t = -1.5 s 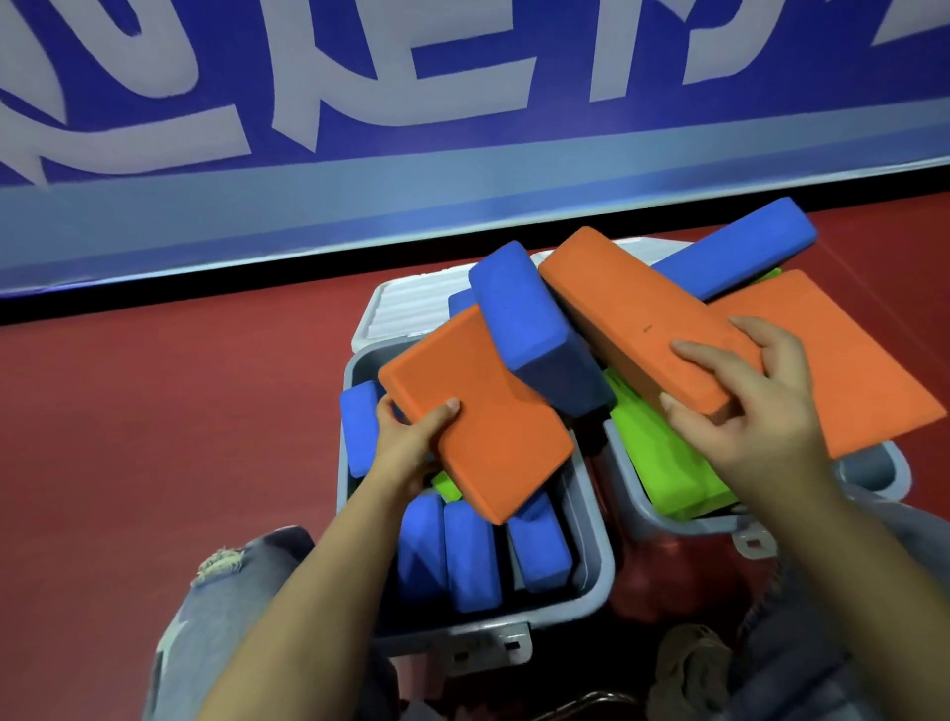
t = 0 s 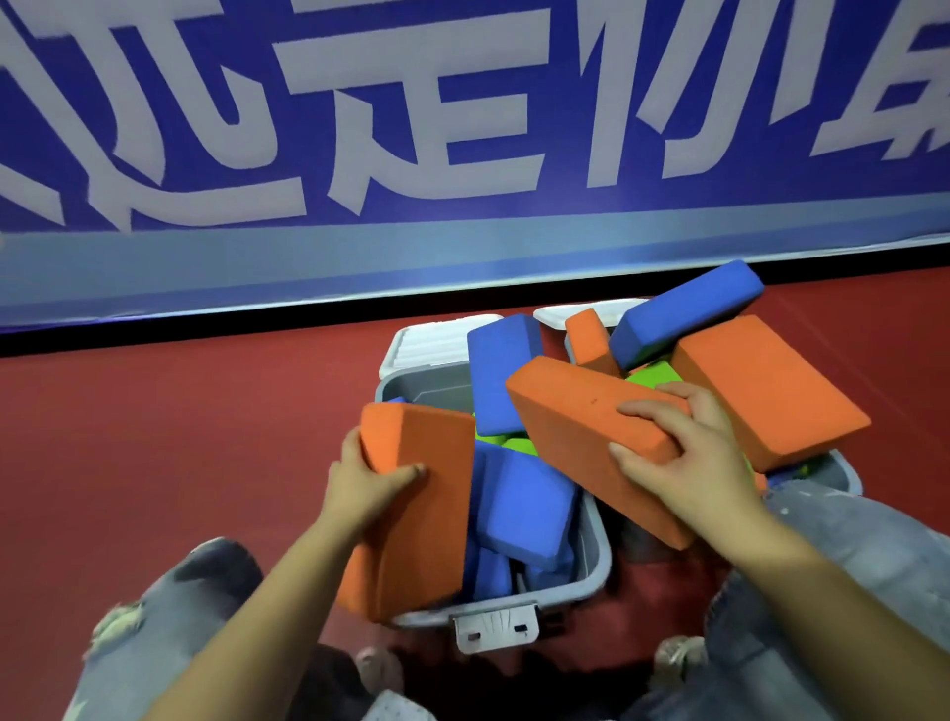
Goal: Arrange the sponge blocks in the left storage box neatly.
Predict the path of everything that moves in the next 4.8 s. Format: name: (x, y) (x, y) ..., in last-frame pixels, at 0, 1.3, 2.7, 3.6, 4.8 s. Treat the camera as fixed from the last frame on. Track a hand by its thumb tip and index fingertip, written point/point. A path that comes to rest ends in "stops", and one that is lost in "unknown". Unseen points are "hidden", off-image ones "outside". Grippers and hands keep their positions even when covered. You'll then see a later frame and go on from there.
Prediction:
orange sponge block: (411, 508) (378, 464) (488, 495) stops
orange sponge block: (601, 446) (517, 390) (580, 326) (586, 299) (452, 343)
blue sponge block: (505, 372) (505, 372) (505, 372) (462, 337) (338, 373)
left hand: (426, 469)/(366, 428) (390, 421)/(351, 390) (482, 356)/(458, 354) (456, 327)/(414, 306) (325, 347)/(273, 357)
right hand: (614, 452)/(617, 412) (566, 430)/(549, 396) (593, 388)/(594, 357) (590, 355)/(598, 325) (484, 363)/(490, 341)

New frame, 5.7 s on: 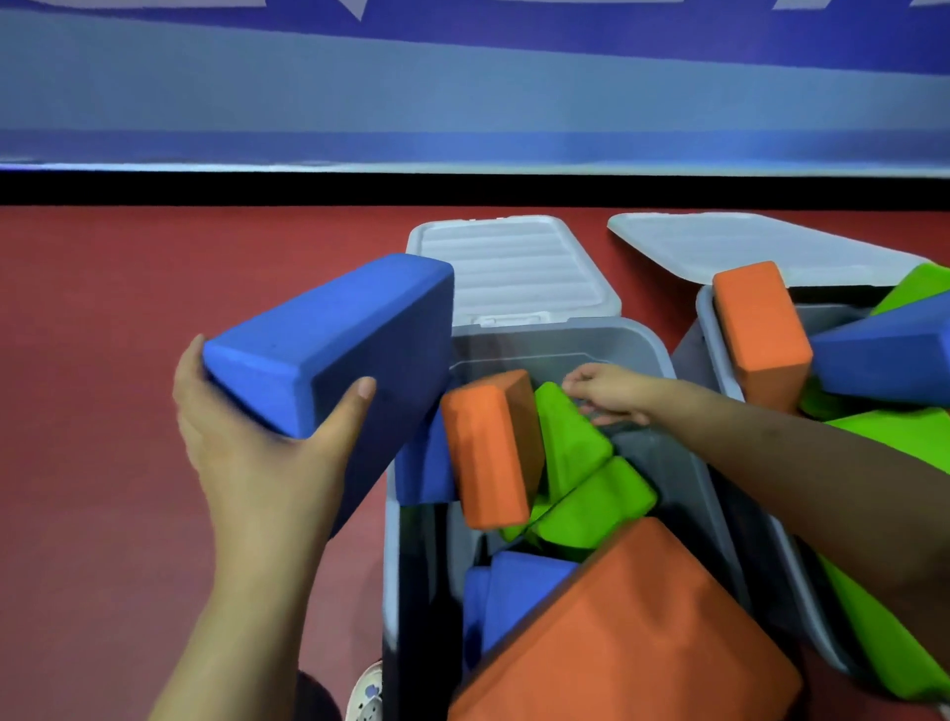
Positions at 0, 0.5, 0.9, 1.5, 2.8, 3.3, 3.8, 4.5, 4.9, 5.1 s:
orange sponge block: (493, 449) (493, 449) (493, 449) (493, 449) (517, 421) (523, 414) stops
blue sponge block: (341, 379) (345, 346) (336, 342) (340, 367) (319, 392) (308, 402) (326, 418) (404, 499) (395, 508) (399, 518)
blue sponge block: (425, 461) (425, 461) (425, 461) (425, 461) (425, 461) (457, 452) (467, 416) (466, 407) stops
green sponge block: (567, 442) (561, 449) (562, 437) (584, 397) (588, 409) stops
left hand: (365, 380)/(210, 333) (364, 350)/(231, 321) (357, 342)/(213, 318) (356, 348)/(219, 323) (322, 356)/(199, 339) (307, 364)/(180, 350) (316, 366)/(199, 346) (413, 435)/(314, 407) (406, 439)/(286, 383) (419, 460)/(318, 387)
right hand: (561, 386)/(562, 393) (561, 455)/(578, 434) (546, 444)/(592, 421) (563, 408)/(599, 347) (501, 418)/(520, 353) (458, 523)/(425, 431) (473, 482)/(447, 405) (570, 528)/(560, 506) (479, 598)/(489, 558) (503, 645)/(482, 589)

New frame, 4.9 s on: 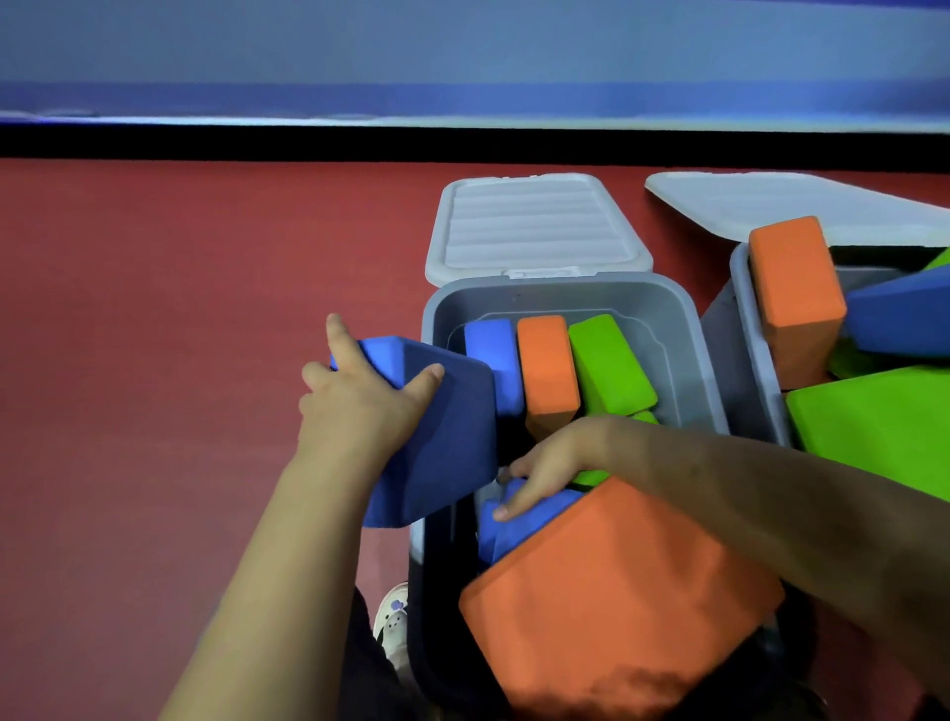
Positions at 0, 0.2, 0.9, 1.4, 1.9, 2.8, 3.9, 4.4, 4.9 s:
orange sponge block: (620, 598) (620, 598) (620, 598) (620, 598) (620, 598) (620, 598) (620, 598) (620, 598) (616, 652)
blue sponge block: (425, 431) (428, 441) (439, 443) (443, 438) (474, 421) (478, 428) (500, 440) (496, 444) (500, 453)
green sponge block: (597, 474) (597, 474) (597, 474) (597, 474) (597, 474) (597, 474) (603, 470) (583, 455) (605, 457)
left hand: (437, 366)/(330, 310) (448, 386)/(358, 317) (450, 395)/(400, 347) (452, 386)/(405, 338) (478, 360)/(426, 326) (490, 380)/(436, 348) (525, 386)/(483, 361) (523, 394)/(485, 373) (504, 437)/(448, 398)
right hand: (497, 518)/(508, 491) (517, 559)/(500, 516) (543, 463)/(528, 448) (504, 389)/(493, 390) (517, 427)/(550, 440) (539, 572)/(550, 532) (657, 499)/(623, 436) (604, 485)/(590, 411) (712, 572)/(719, 519)

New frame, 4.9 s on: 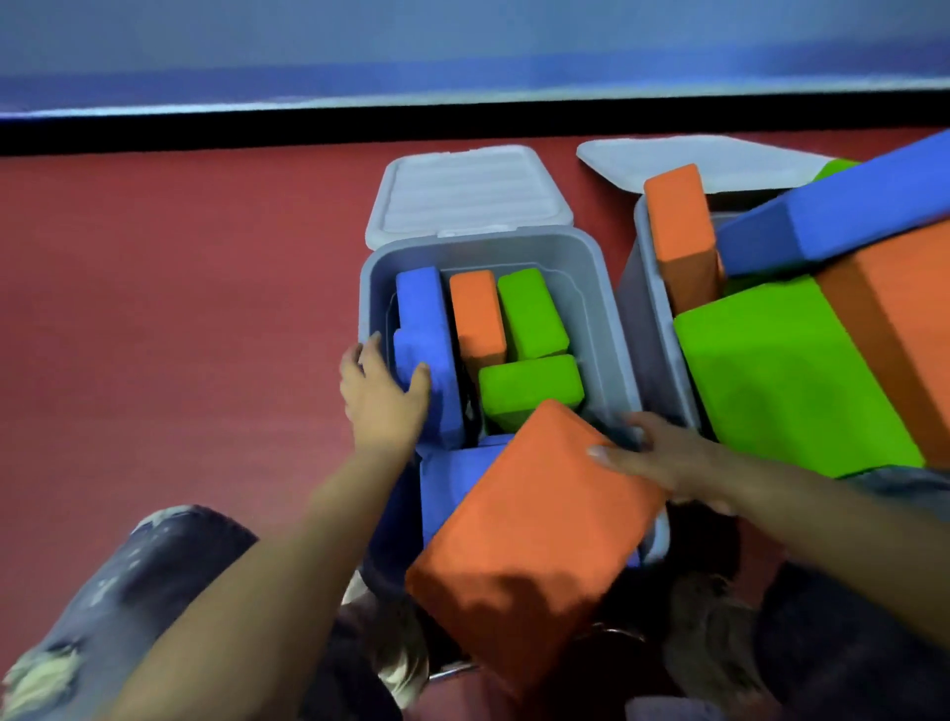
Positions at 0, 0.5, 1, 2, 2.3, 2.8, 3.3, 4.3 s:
orange sponge block: (534, 543) (561, 538) (612, 297) (581, 232) (555, 251) (558, 253) (555, 252) (647, 224)
blue sponge block: (454, 480) (471, 469) (406, 310) (517, 296) (489, 318) (489, 318) (489, 318) (486, 259)
left hand: (423, 365)/(375, 337) (474, 513)/(442, 487) (381, 318)/(333, 309) (472, 271)/(458, 270) (455, 339)/(404, 301) (460, 387)/(417, 336) (459, 379)/(416, 332) (477, 268)/(445, 235)
right hand: (587, 449)/(605, 417) (625, 482)/(637, 485) (713, 287)/(711, 309) (641, 242)/(639, 266) (600, 263)/(604, 300) (599, 269)/(599, 297) (595, 264)/(596, 293) (722, 192)/(748, 204)

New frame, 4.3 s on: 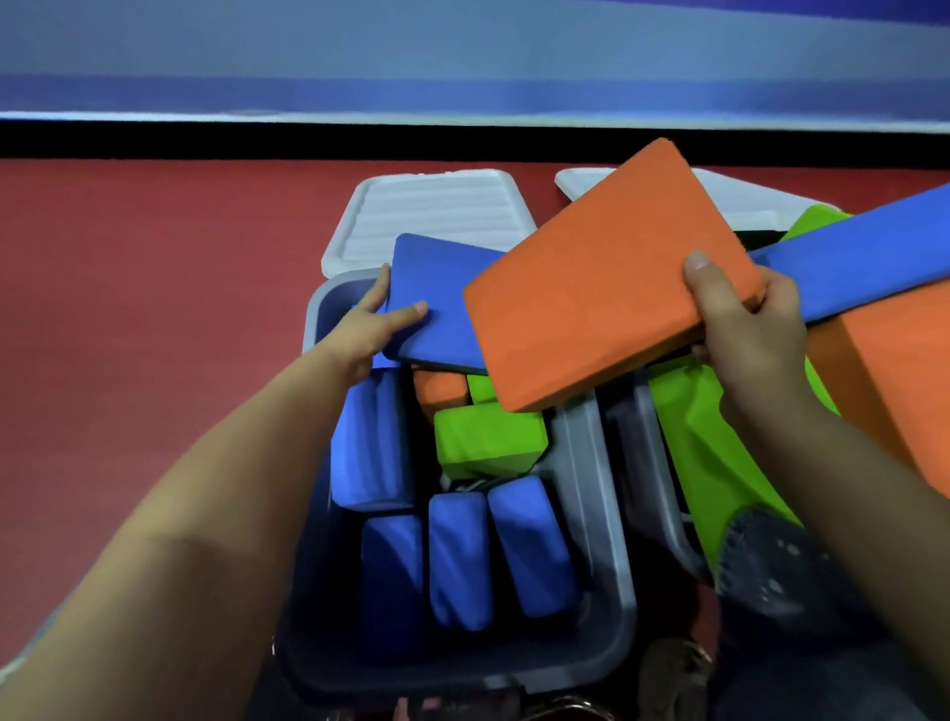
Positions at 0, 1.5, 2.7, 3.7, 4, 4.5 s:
orange sponge block: (612, 278) (523, 552) stops
orange sponge block: (441, 389) (441, 389) (415, 332) (436, 360) stops
blue sponge block: (439, 302) (181, 288) (165, 295) (179, 292) (190, 291) (205, 288)
green sponge block: (481, 388) (472, 357) (504, 334) (504, 354) (509, 347) (494, 321)
left hand: (430, 311)/(398, 270) (138, 288)/(80, 283) (124, 293)/(69, 304) (142, 296)/(89, 306) (149, 297)/(101, 302) (158, 291)/(114, 299)
right hand: (695, 251)/(725, 260) (470, 398)/(485, 360) (434, 370)/(446, 306) (486, 363)/(511, 324) (483, 371)/(526, 314) (474, 313)/(503, 256)

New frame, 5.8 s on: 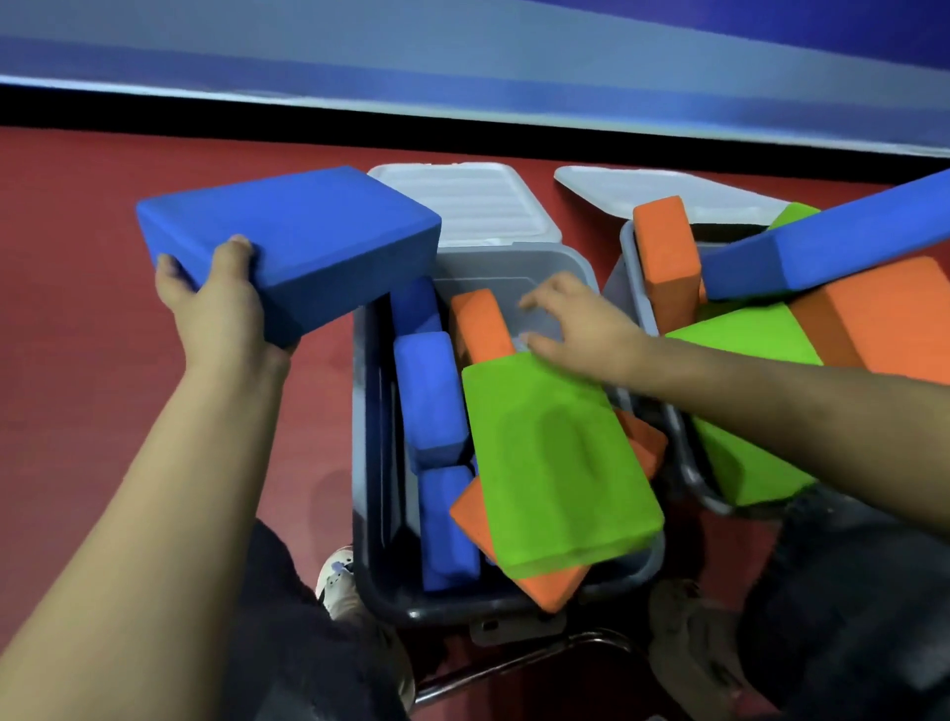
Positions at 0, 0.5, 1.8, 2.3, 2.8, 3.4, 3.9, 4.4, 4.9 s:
orange sponge block: (481, 327) (481, 324) (520, 313) (520, 313) (520, 313) (520, 313) (504, 349) (506, 319) (497, 306)
blue sponge block: (291, 248) (295, 252) (274, 259) (271, 257) (268, 255) (266, 251) (267, 253) (277, 256) (282, 262)
blue sponge block: (414, 308) (414, 308) (406, 299) (413, 306) (416, 312) (421, 318) (434, 320) stops
left hand: (248, 243)/(186, 244) (250, 250)/(221, 251) (230, 257)/(213, 272) (224, 254)/(208, 271) (226, 252)/(200, 274) (222, 250)/(191, 265) (222, 250)/(195, 261) (237, 247)/(210, 261) (238, 255)/(222, 269)
right hand: (523, 340)/(520, 305) (473, 348)/(485, 328) (386, 339)/(427, 270) (394, 333)/(427, 271) (416, 341)/(408, 287) (423, 354)/(425, 281) (515, 377)/(484, 321) (523, 310)/(514, 293) (512, 328)/(493, 282)

